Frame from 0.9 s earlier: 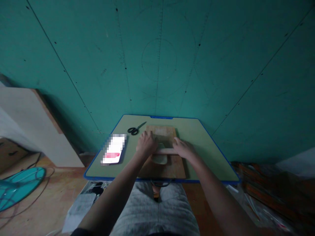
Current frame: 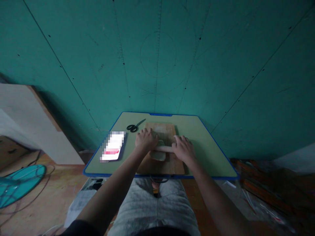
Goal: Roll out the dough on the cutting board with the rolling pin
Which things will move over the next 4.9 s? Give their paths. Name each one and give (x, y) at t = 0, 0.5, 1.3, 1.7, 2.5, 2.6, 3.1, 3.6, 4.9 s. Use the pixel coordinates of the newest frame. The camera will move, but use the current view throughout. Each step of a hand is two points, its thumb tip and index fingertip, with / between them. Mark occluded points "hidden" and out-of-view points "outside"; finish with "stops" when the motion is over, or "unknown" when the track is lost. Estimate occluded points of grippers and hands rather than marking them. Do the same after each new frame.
right hand: (174, 143)/(174, 138) (174, 151)/(174, 151) (173, 135)/(175, 134) (173, 132)/(173, 133) (171, 137)/(172, 140) (171, 139)/(172, 142) (171, 154)/(172, 147) (169, 144)/(171, 139) (169, 141)/(170, 136)

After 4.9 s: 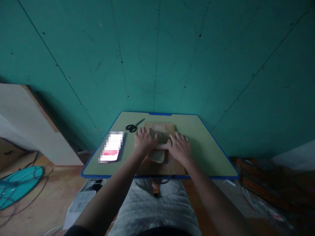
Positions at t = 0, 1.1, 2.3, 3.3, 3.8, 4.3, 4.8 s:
wooden rolling pin: (160, 146) (159, 146) (161, 156) (128, 137) (138, 145) (144, 149) (156, 158)
piece of pale dough: (157, 153) (157, 153) (158, 149) (155, 156) (162, 153) stops
left hand: (157, 135)/(150, 131) (157, 137)/(154, 133) (159, 160)/(156, 149) (120, 153)/(128, 156) (129, 158)/(130, 167) (135, 156)/(134, 163) (149, 152)/(146, 157)
right hand: (169, 141)/(170, 136) (167, 139)/(168, 133) (164, 163)/(167, 147) (154, 163)/(149, 149) (155, 159)/(158, 147) (173, 147)/(170, 141) (170, 145)/(167, 145)

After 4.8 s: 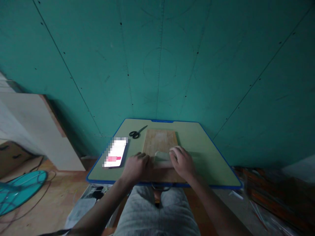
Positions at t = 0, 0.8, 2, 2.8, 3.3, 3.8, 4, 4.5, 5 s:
wooden rolling pin: (157, 165) (161, 156) (162, 164) (163, 154) (162, 155) (163, 165) (162, 164) (162, 155) (162, 153)
left hand: (151, 159)/(148, 164) (156, 143)/(152, 143) (152, 158)/(149, 160) (152, 142)/(150, 144) (153, 145)/(149, 148) (154, 158)/(150, 163) (154, 157)/(150, 162) (154, 145)/(150, 148) (151, 142)/(149, 144)
right hand: (171, 152)/(169, 152) (168, 142)/(167, 143) (174, 155)/(175, 161) (172, 141)/(172, 145) (171, 144)/(171, 148) (174, 158)/(175, 163) (174, 157)/(175, 161) (172, 144)/(172, 149) (172, 142)/(172, 145)

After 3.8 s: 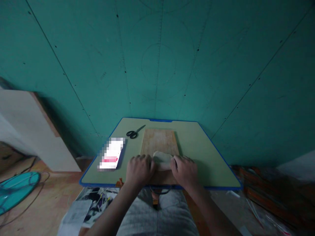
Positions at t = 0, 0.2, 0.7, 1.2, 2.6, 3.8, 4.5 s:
wooden rolling pin: (161, 167) (161, 165) (160, 156) (161, 154) (160, 155) (159, 166) (160, 155)
left hand: (152, 159)/(148, 164) (152, 158)/(148, 163) (152, 145)/(148, 148) (149, 142)/(147, 145) (148, 143)/(147, 144) (151, 161)/(147, 164) (152, 145)/(147, 149)
right hand: (173, 158)/(174, 164) (173, 157)/(174, 162) (171, 144)/(171, 149) (170, 142)/(171, 145) (170, 145)/(171, 148) (175, 160)/(174, 163) (171, 147)/(171, 148)

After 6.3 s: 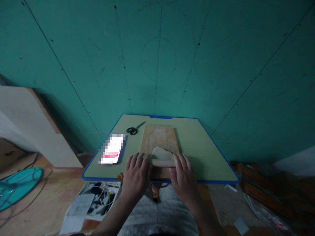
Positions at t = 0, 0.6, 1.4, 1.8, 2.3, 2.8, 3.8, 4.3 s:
wooden rolling pin: (159, 163) (158, 169) (160, 158) (160, 151) (159, 147) (160, 153) (158, 166) (159, 161)
left hand: (150, 165)/(150, 157) (149, 181)/(149, 164) (156, 153)/(153, 147) (153, 146)/(156, 141) (153, 135)/(147, 133) (152, 146)/(148, 140) (152, 176)/(149, 161) (151, 156)/(151, 152)
right hand: (171, 169)/(173, 154) (171, 180)/(174, 162) (170, 149)/(170, 143) (169, 139)/(169, 136) (171, 135)/(172, 130) (173, 146)/(173, 139) (175, 164)/(172, 152) (174, 156)/(171, 148)

